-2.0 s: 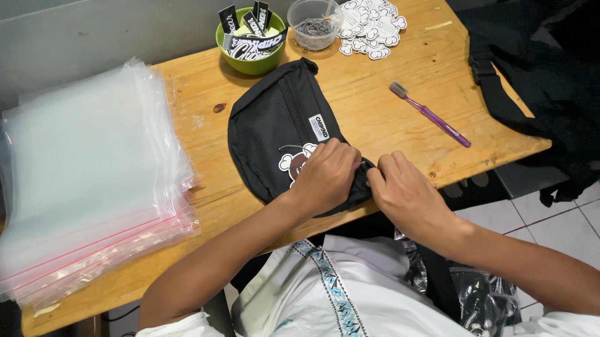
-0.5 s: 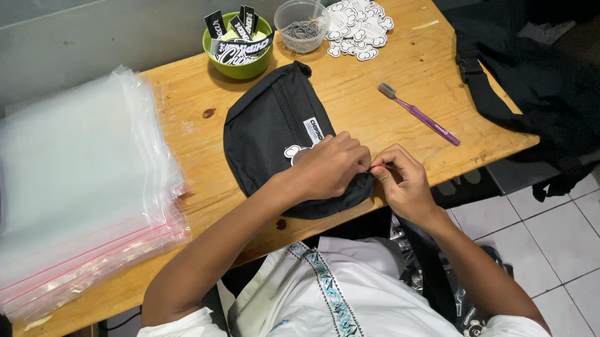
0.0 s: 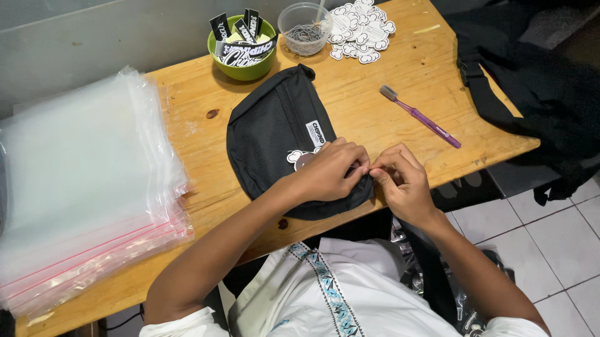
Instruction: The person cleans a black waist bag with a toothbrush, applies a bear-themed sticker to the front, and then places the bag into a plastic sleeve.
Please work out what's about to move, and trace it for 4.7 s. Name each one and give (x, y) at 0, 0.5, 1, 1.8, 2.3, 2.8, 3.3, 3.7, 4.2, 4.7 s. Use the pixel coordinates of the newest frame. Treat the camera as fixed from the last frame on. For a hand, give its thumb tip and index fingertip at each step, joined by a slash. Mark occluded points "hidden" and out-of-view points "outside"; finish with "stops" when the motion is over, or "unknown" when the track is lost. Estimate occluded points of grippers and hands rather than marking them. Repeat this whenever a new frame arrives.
brown and white crossbones tag: (302, 161) (301, 162) (300, 166) (298, 167) (295, 167) (309, 170) (319, 172) stops
left hand: (365, 173)/(361, 172) (363, 174)/(359, 175) (366, 178)/(359, 177) (362, 173)/(354, 173) (352, 162)/(360, 157) (314, 169)/(311, 156) (338, 166)/(329, 164) (343, 166)/(338, 161) (339, 167)/(333, 154) (335, 168)/(331, 154)
right hand: (372, 169)/(372, 167) (371, 167)/(371, 165) (366, 192)/(376, 187) (368, 180)/(369, 178) (370, 159)/(371, 165) (344, 158)/(348, 153) (346, 161)/(344, 158) (344, 153)/(341, 151) (342, 161)/(337, 159) (338, 166)/(333, 161)

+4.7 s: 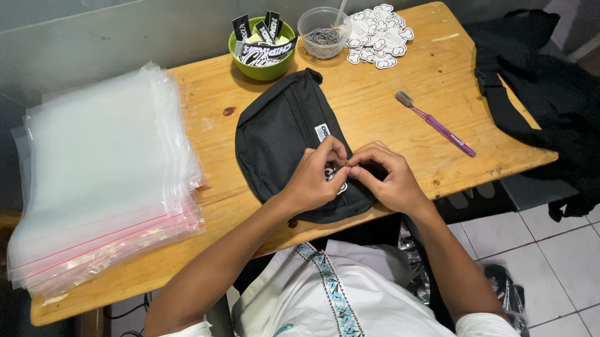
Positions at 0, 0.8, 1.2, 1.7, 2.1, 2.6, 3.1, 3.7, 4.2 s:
brown and white crossbones tag: (332, 176) (331, 178) (331, 177) (338, 181) (333, 183) (331, 185) (330, 187) stops
left hand: (348, 171)/(345, 157) (348, 174)/(344, 156) (347, 172)/(341, 160) (338, 154)/(349, 146) (343, 165)/(351, 163) (347, 172)/(349, 170) (342, 170)/(343, 169) (336, 174)/(336, 180) (347, 170)/(349, 169)
right hand: (351, 169)/(347, 163) (351, 171)/(355, 161) (351, 172)/(351, 164) (354, 167)/(351, 159) (355, 164)/(350, 162) (353, 165)/(351, 165) (352, 166)/(352, 167) (356, 162)/(358, 169) (351, 167)/(354, 175)

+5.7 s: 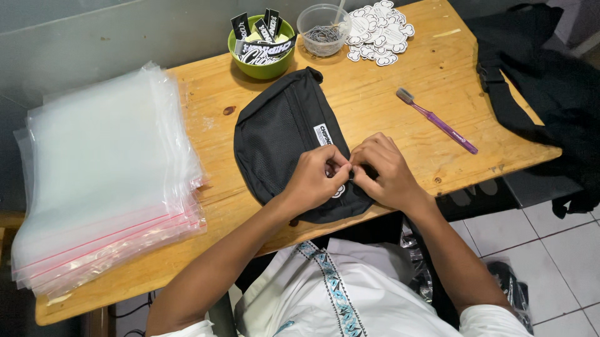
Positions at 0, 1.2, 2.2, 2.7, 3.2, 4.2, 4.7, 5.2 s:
black waist bag: (292, 144) (290, 144) (295, 149) (317, 154) (466, 113) (493, 106) stops
brown and white crossbones tag: (334, 185) (332, 186) (315, 183) (273, 175) (422, 72) (472, 69) stops
left hand: (349, 168)/(346, 167) (341, 164)/(342, 169) (351, 233)/(352, 217) (261, 206)/(253, 194) (388, 63)/(380, 47) unknown
right hand: (352, 164)/(354, 167) (354, 164)/(358, 169) (291, 113)/(289, 92) (361, 129)/(390, 131) (545, 148)/(547, 164) (275, 204)/(270, 190) (163, 215)/(158, 205) (145, 205)/(128, 182)

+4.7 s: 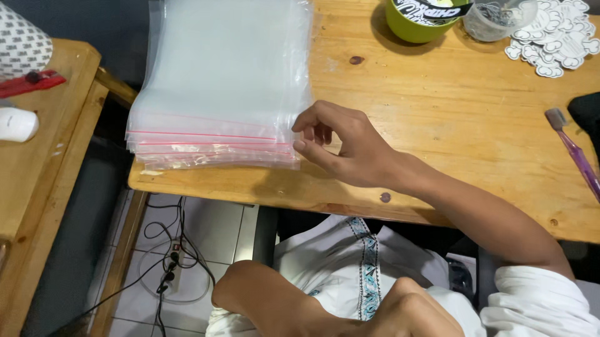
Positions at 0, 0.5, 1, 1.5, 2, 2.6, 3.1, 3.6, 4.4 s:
clear zip plastic sleeve: (225, 70) (223, 68) (222, 74) (418, 130) (439, 144) (450, 94) (445, 104) (451, 113) (463, 113)
right hand: (299, 143)/(296, 131) (255, 124)/(249, 95) (283, 112)/(285, 103) (458, 192)/(461, 184) (453, 85)/(464, 71) outside (466, 164)/(483, 145) (492, 176)/(494, 171) (527, 202)/(546, 185)

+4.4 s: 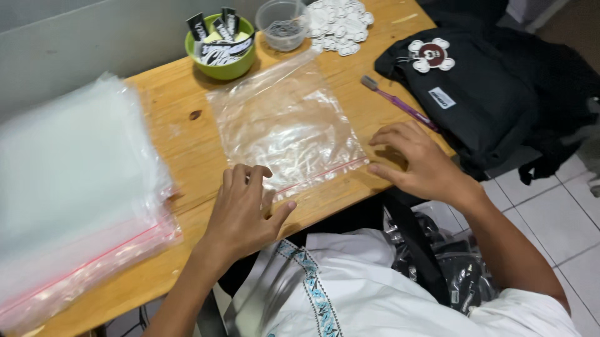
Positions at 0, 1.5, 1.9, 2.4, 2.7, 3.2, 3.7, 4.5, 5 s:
black waist bag: (459, 92) (466, 73) (404, 116) (312, 153) (301, 157) (299, 169) (371, 190) (367, 193) (368, 218)
brown and white crossbones tag: (431, 55) (436, 22) (356, 52) (268, 115) (264, 117) (272, 117) (329, 113) (324, 162) (321, 192)
clear zip plastic sleeve: (286, 126) (286, 126) (286, 126) (286, 126) (286, 126) (286, 126) (286, 126) (270, 123) (280, 123)
left hand: (292, 208)/(270, 180) (443, 35)/(397, 53) (356, 42)/(375, 65) (271, 123)/(258, 133) (268, 126)/(256, 132) (295, 127)/(287, 148) (322, 202)/(326, 179) (293, 192)/(294, 185) (288, 169)/(284, 174)
right hand: (370, 166)/(375, 145) (519, 57)/(521, 53) (453, 95)/(444, 88) (342, 141)/(331, 109) (322, 149)/(308, 112) (311, 180)/(310, 138) (392, 168)/(380, 159) (378, 186)/(367, 144) (386, 217)/(357, 175)

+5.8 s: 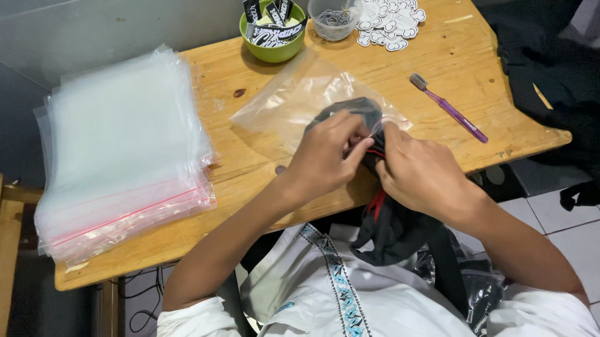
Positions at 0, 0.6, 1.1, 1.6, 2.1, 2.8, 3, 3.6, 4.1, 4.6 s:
black waist bag: (380, 178) (355, 171) (347, 167) (333, 153) (324, 131) (325, 126) (324, 120) stops
brown and white crossbones tag: (332, 148) (315, 129) (314, 120) (304, 105) (299, 83) (300, 78) (301, 76) (295, 75) (294, 70) (294, 70)
clear zip plastic sleeve: (314, 108) (306, 117) (319, 120) (319, 125) (320, 124) (322, 124) (322, 125) (322, 127) (330, 128) (324, 123)
black rectangular logo sticker: (285, 7) (285, 7) (285, 7) (285, 7) (285, 7) (285, 7) (285, 7) (285, 7) (282, 1) outside
left hand: (367, 140)/(363, 137) (337, 187)/(305, 167) (334, 210)/(298, 178) (334, 234)/(299, 182) (312, 210)/(281, 187) (308, 204)/(289, 191) (296, 192)/(291, 194) (319, 181)/(287, 157) (289, 67)/(280, 46) (298, 86)/(294, 72)
right hand: (384, 164)/(390, 140) (401, 139)/(395, 110) (389, 176)/(391, 124) (386, 207)/(382, 149) (373, 184)/(369, 150) (373, 176)/(380, 155) (366, 168)/(380, 155) (372, 157)/(369, 133) (299, 6)/(306, 2) outside

